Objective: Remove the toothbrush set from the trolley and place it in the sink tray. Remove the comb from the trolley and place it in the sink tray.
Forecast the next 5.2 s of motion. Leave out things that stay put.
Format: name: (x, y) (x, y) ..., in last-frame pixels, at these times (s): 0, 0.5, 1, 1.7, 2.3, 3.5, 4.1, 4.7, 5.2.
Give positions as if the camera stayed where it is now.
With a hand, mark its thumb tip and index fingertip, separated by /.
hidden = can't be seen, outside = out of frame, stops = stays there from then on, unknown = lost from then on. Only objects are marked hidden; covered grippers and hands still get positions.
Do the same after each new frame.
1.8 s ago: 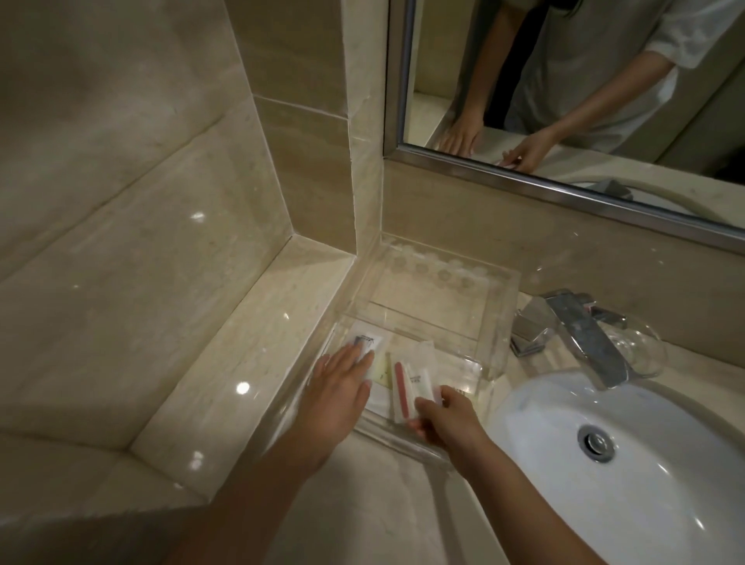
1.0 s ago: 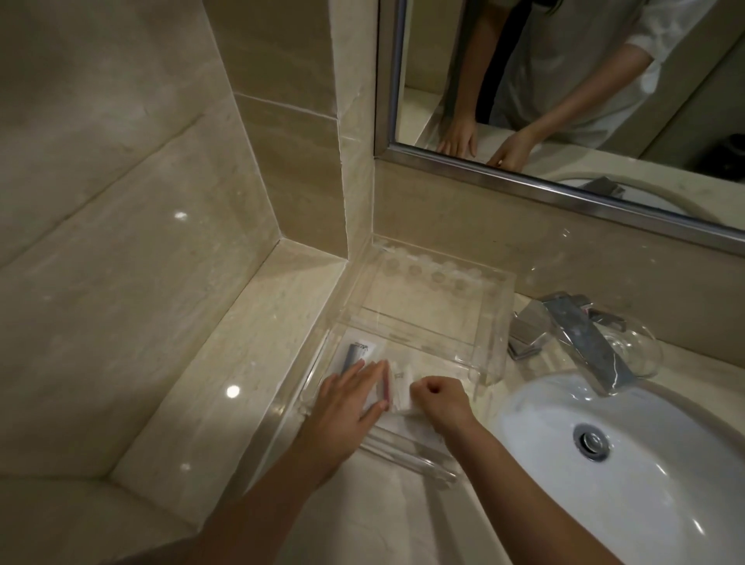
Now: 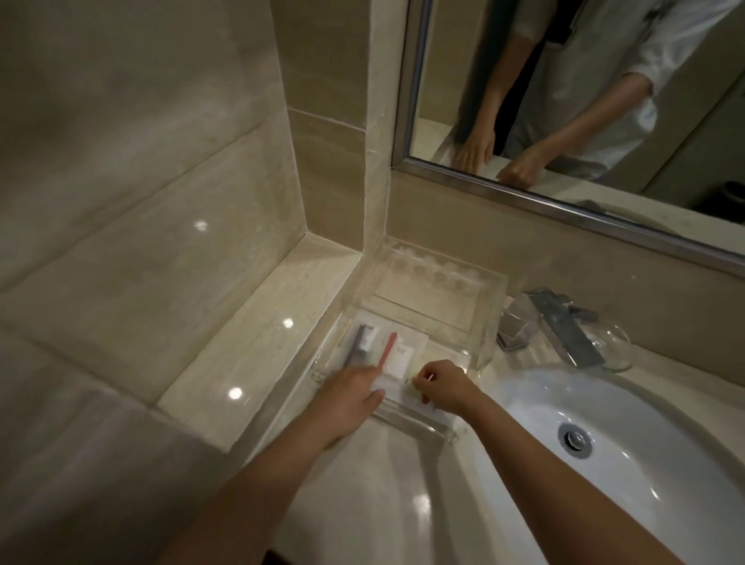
left hand: (383, 387)/(385, 357) (355, 547)/(340, 507) unknown
right hand: (416, 379)/(416, 390) (417, 473)/(417, 477) outside unknown

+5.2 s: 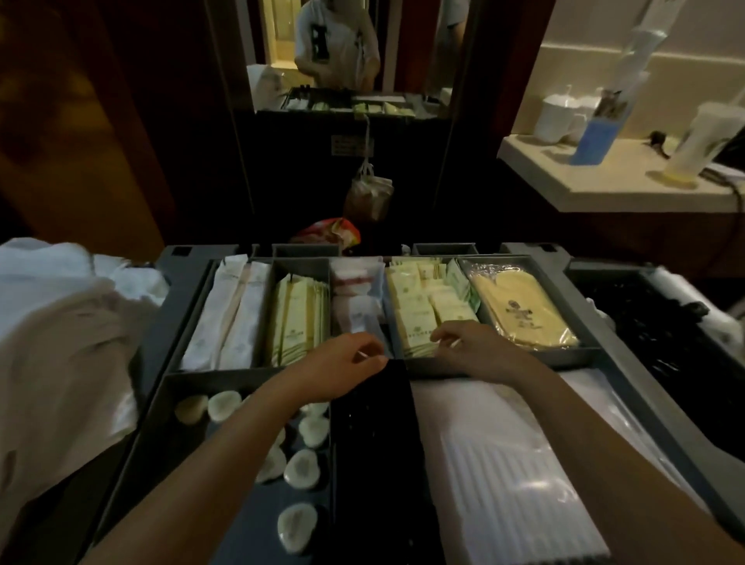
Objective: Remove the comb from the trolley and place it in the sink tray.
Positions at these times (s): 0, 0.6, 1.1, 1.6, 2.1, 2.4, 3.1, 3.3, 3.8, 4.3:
pale yellow striped sachet: (417, 326) (415, 326) (427, 310) (374, 312) (368, 313) (374, 315) (275, 319) (185, 370) outside hidden
pale yellow striped sachet: (454, 311) (454, 311) (454, 311) (454, 311) (431, 311) (428, 304) (331, 286) (257, 319) outside hidden
left hand: (386, 354)/(388, 345) (393, 323)/(396, 326) (383, 309)/(394, 317) (381, 315)/(382, 313) (373, 315)/(373, 315) (378, 316)/(377, 314) (270, 328)/(269, 338) (188, 382)/(188, 373) outside unknown
right hand: (433, 348)/(427, 338) (414, 329)/(414, 297) (427, 289)/(424, 277) (399, 283)/(395, 274) (409, 320)/(422, 275) (420, 310)/(429, 286) (329, 286)/(323, 269) (256, 317)/(247, 298) outside unknown

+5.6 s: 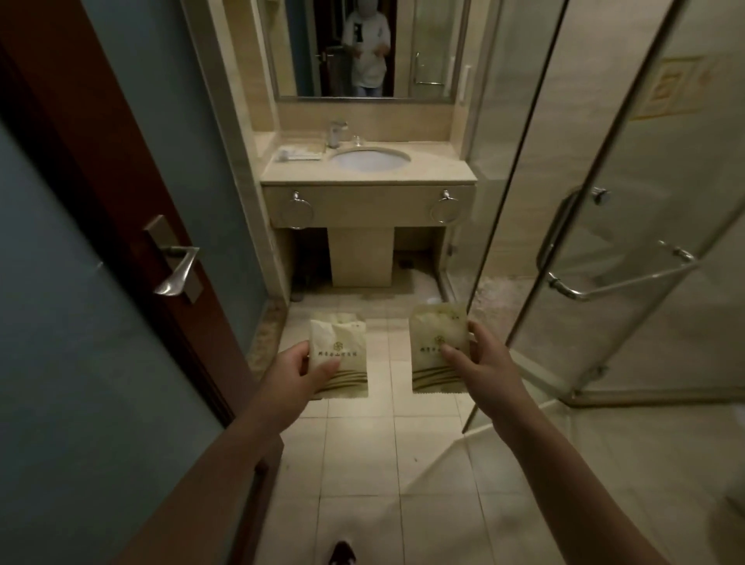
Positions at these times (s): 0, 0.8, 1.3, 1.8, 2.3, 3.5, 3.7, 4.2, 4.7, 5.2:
pale yellow striped sachet: (339, 355) (318, 205) (323, 163) (305, 147) (305, 138) (308, 152) stops
pale yellow striped sachet: (440, 347) (378, 202) (379, 160) (357, 145) (341, 133) (326, 148) (325, 152) (320, 155) stops
left hand: (340, 356)/(342, 346) (312, 197)/(315, 189) (322, 156)/(322, 147) (304, 140)/(303, 134) (301, 133)/(302, 126) (303, 153)/(303, 150) (303, 153)/(295, 151) (307, 154)/(309, 150) stops
right hand: (440, 345)/(442, 327) (373, 191)/(373, 183) (377, 149)/(374, 140) (355, 135)/(353, 127) (340, 124)/(337, 115) (327, 142)/(325, 139) (325, 146)/(324, 143) (319, 148)/(320, 144) (316, 154)/(317, 148) (316, 159)/(317, 153)

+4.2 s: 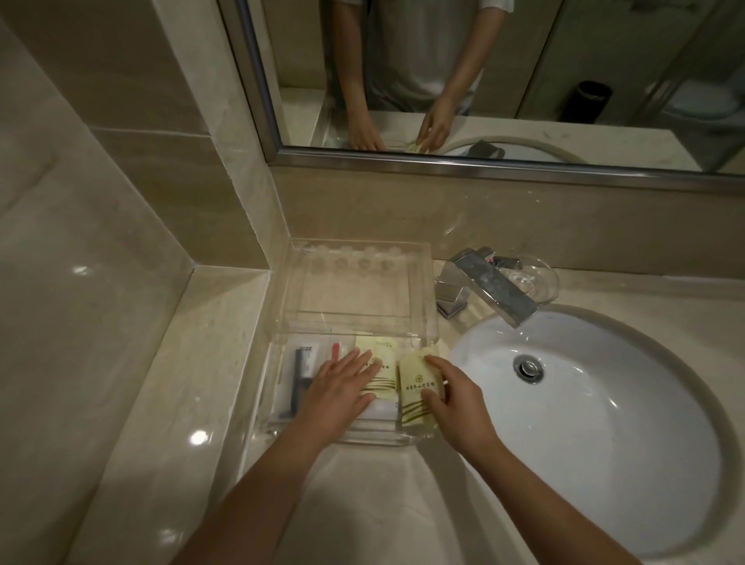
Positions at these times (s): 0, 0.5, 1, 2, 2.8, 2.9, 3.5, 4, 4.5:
pale yellow striped sachet: (378, 366) (371, 362) (369, 362) (370, 286) stops
pale yellow striped sachet: (419, 386) (403, 374) (401, 362) (401, 286) stops
clear acrylic drawer tray: (350, 387) (350, 387) (350, 387) (350, 387) (352, 358) (353, 349) (358, 308) (359, 299) (385, 336)
left hand: (374, 388)/(380, 353) (378, 382)/(382, 348) (376, 383)/(382, 350) (343, 445)/(338, 414) (345, 410)/(334, 388) (347, 406)/(332, 380) (348, 363)/(328, 309) (353, 337)/(342, 307) (354, 475)/(339, 460)
right hand: (425, 389)/(425, 356) (409, 406)/(411, 372) (406, 411)/(407, 374) (390, 440)/(392, 423) (399, 426)/(403, 409) (399, 413)/(402, 397) (392, 353)/(399, 316) (390, 339)/(395, 311) (383, 416)/(375, 397)

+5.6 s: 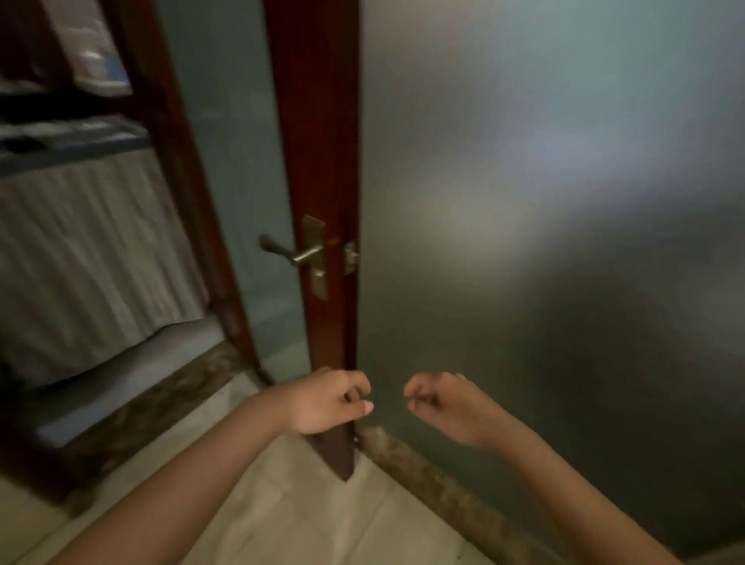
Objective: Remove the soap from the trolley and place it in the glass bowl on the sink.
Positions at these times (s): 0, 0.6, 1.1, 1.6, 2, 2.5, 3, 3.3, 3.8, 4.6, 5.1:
left hand: (375, 403)/(371, 394) (85, 327)/(96, 335) (24, 230)/(35, 237) (12, 182)/(24, 187) outside outside outside outside outside outside outside
right hand: (408, 401)/(401, 397) (155, 311)/(154, 314) (81, 222)/(73, 222) (58, 184)/(51, 186) (31, 154)/(28, 157) (17, 140)/(14, 143) (4, 124)/outside outside outside outside outside

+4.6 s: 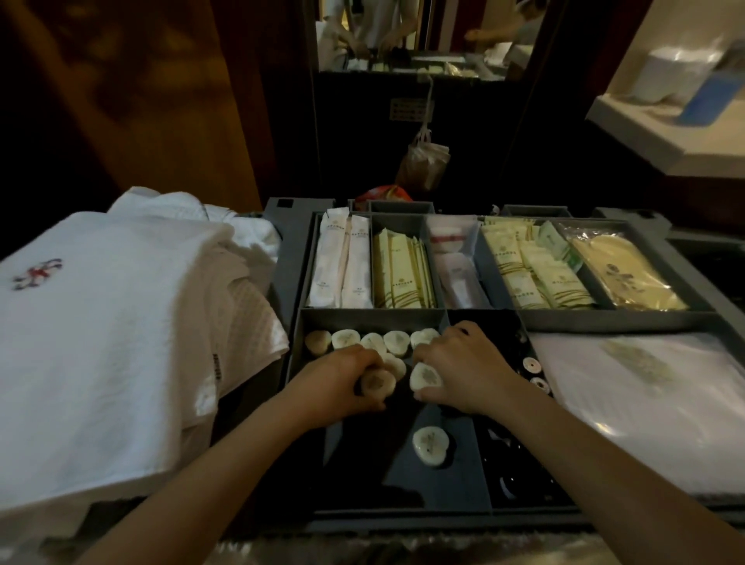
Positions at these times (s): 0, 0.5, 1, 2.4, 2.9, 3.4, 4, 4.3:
small bottle with white cap: (377, 383) (318, 305) (249, 433) hidden hidden hidden hidden hidden
small bottle with white cap: (426, 379) (383, 290) (307, 365) hidden hidden hidden hidden hidden
left hand: (385, 404)/(385, 365) (338, 320)/(325, 294) (286, 444)/(249, 407) unknown
right hand: (410, 389)/(415, 357) (358, 308)/(360, 271) (297, 397)/(282, 355) unknown

